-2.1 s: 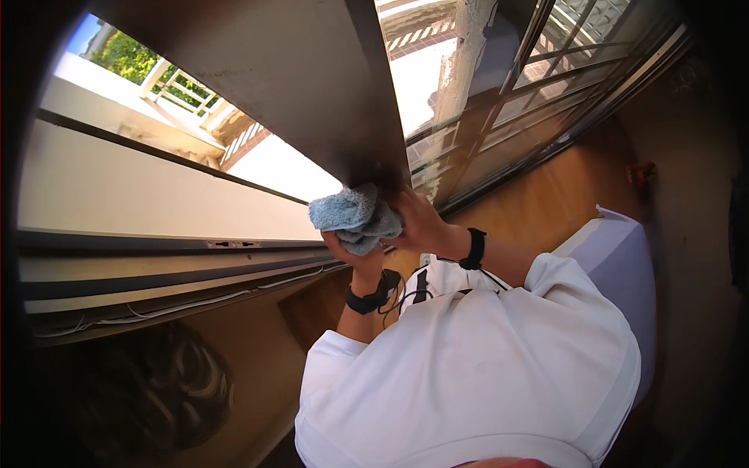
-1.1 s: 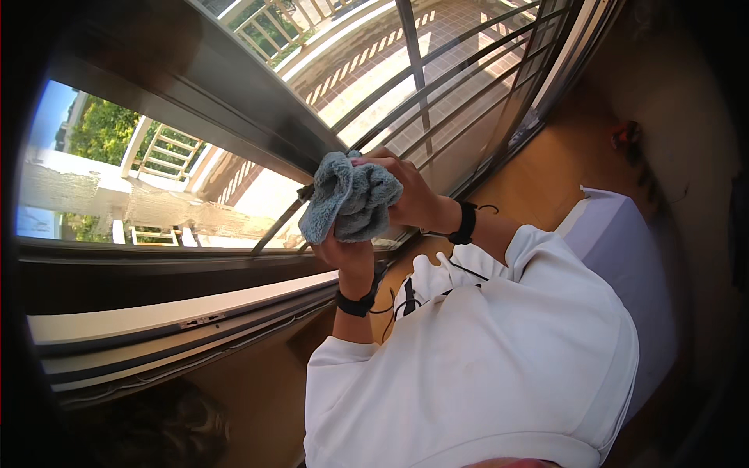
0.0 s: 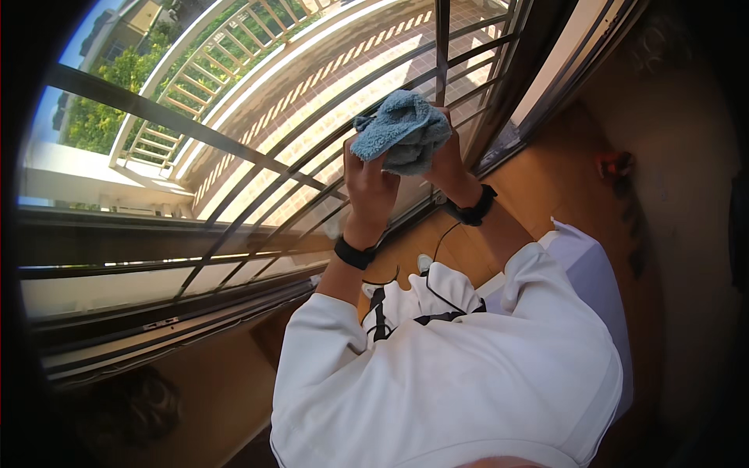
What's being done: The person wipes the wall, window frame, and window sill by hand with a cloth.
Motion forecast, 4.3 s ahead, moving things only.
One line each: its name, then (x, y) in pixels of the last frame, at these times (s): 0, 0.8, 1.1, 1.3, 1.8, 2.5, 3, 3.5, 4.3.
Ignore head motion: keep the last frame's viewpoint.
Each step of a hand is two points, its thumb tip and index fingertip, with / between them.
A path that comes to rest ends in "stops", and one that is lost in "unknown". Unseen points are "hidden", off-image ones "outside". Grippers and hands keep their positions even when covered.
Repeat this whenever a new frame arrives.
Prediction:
light blue cloth: (400, 132) (369, 145) (377, 172) (334, 206) (254, 255) (368, 187) (534, 71) (525, 78) (519, 89)
left hand: (396, 158)/(387, 135) (361, 171)/(349, 148) (363, 200)/(361, 175) (329, 232)/(321, 210) (272, 258)/(243, 252) (369, 201)/(354, 185) (524, 90)/(522, 60) (517, 101)/(515, 81) (514, 107)/(513, 87)
right hand: (390, 147)/(412, 112) (365, 162)/(377, 125) (371, 192)/(375, 159) (335, 219)/(341, 183) (268, 263)/(248, 232) (382, 197)/(378, 170) (529, 82)/(551, 53) (527, 85)/(531, 50) (512, 94)/(508, 71)

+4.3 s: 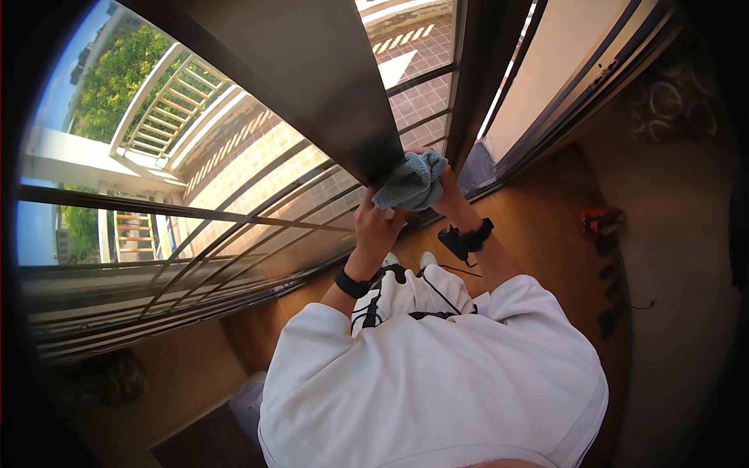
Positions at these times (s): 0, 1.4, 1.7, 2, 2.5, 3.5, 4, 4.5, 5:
light blue cloth: (412, 183) (483, 112) (477, 137) (474, 116) (508, 127) (600, 114) (622, 92) (594, 109) (623, 142)
left hand: (400, 204)/(396, 185) (488, 132)/(472, 113) (478, 152)/(465, 137) (473, 136)/(457, 118) (513, 139)/(502, 128) (594, 119)/(599, 108) (615, 94)/(619, 82) (585, 111)/(591, 103) (613, 146)/(612, 136)
right hand: (404, 187)/(404, 157) (489, 128)/(495, 86) (483, 149)/(484, 115) (486, 130)/(490, 83) (514, 146)/(516, 122) (593, 120)/(599, 108) (617, 97)/(625, 84) (593, 115)/(598, 100) (631, 159)/(627, 137)

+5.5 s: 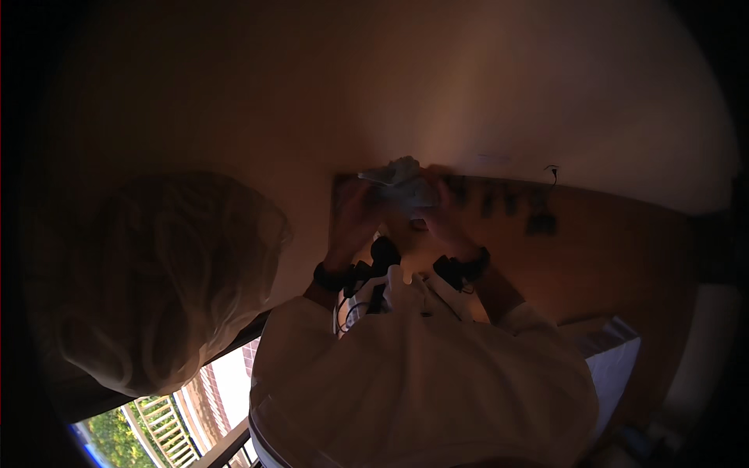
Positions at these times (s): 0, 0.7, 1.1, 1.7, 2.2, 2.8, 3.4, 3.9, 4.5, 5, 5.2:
light blue cloth: (399, 185) (431, 1) outside (453, 28) (521, 7) (552, 39) (508, 59) (409, 21) (464, 45) outside (416, 15)
left hand: (388, 204)/(384, 179) (431, 28)/(411, 1) (443, 8)/outside (446, 45)/(435, 24) (505, 22)/outside (542, 54)/(538, 33) (493, 75)/(486, 59) (401, 39)/(389, 22) (453, 60)/(441, 42) (411, 1)/outside (407, 34)/(390, 20)
right hand: (402, 207)/(410, 175) (435, 25)/outside (450, 13)/outside (445, 43)/(449, 27) (511, 18)/(517, 3) (540, 51)/(551, 36) (494, 71)/(511, 57) (413, 36)/(400, 20) (457, 62)/(458, 44) (415, 6)/outside (413, 32)/(411, 13)

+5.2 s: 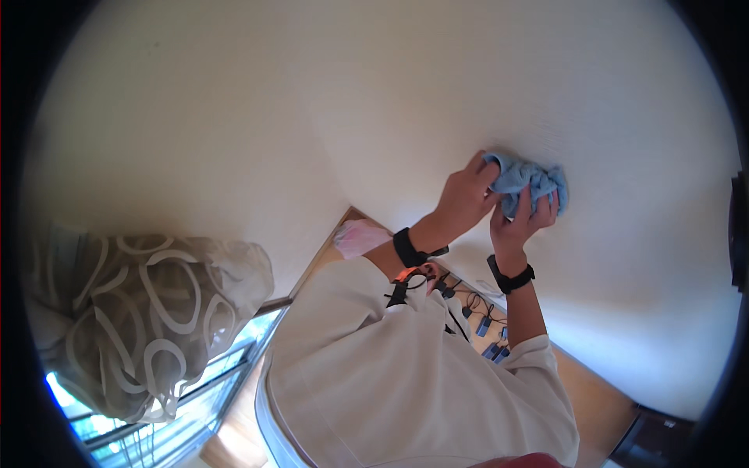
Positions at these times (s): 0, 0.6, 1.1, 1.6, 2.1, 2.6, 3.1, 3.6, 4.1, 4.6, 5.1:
light blue cloth: (525, 184) (299, 167) (192, 173) (246, 173) (173, 155) (250, 184) (265, 104) (287, 147) (419, 130) (379, 131) (468, 158)
left hand: (502, 196)/(499, 172) (303, 183)/(288, 178) (204, 186)/(183, 187) (252, 186)/(239, 182) (186, 175)/(162, 183) (258, 195)/(243, 193) (267, 125)/(257, 120) (291, 158)/(282, 150) (411, 149)/(401, 123) (374, 148)/(368, 137) (456, 175)/(445, 160)
right hand: (509, 195)/(523, 181) (319, 189)/(302, 161) (213, 185)/(187, 169) (251, 190)/(247, 165) (185, 175)/(160, 158) (266, 196)/(247, 177) (256, 124)/(257, 97) (304, 164)/(294, 138) (408, 144)/(426, 127) (375, 148)/(378, 136) (445, 170)/(467, 157)

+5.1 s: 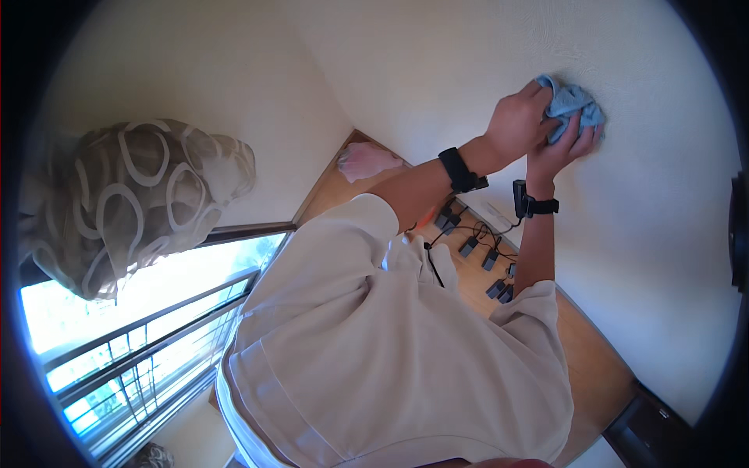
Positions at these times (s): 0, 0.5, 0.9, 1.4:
light blue cloth: (571, 109) (487, 205) (395, 172) (251, 241)
left hand: (552, 123)/(545, 100) (487, 201)/(481, 191) (390, 183)/(381, 169) (240, 248)/(232, 239)
right hand: (539, 114)/(569, 108) (484, 213)/(499, 192) (398, 188)/(406, 161) (268, 244)/(252, 220)

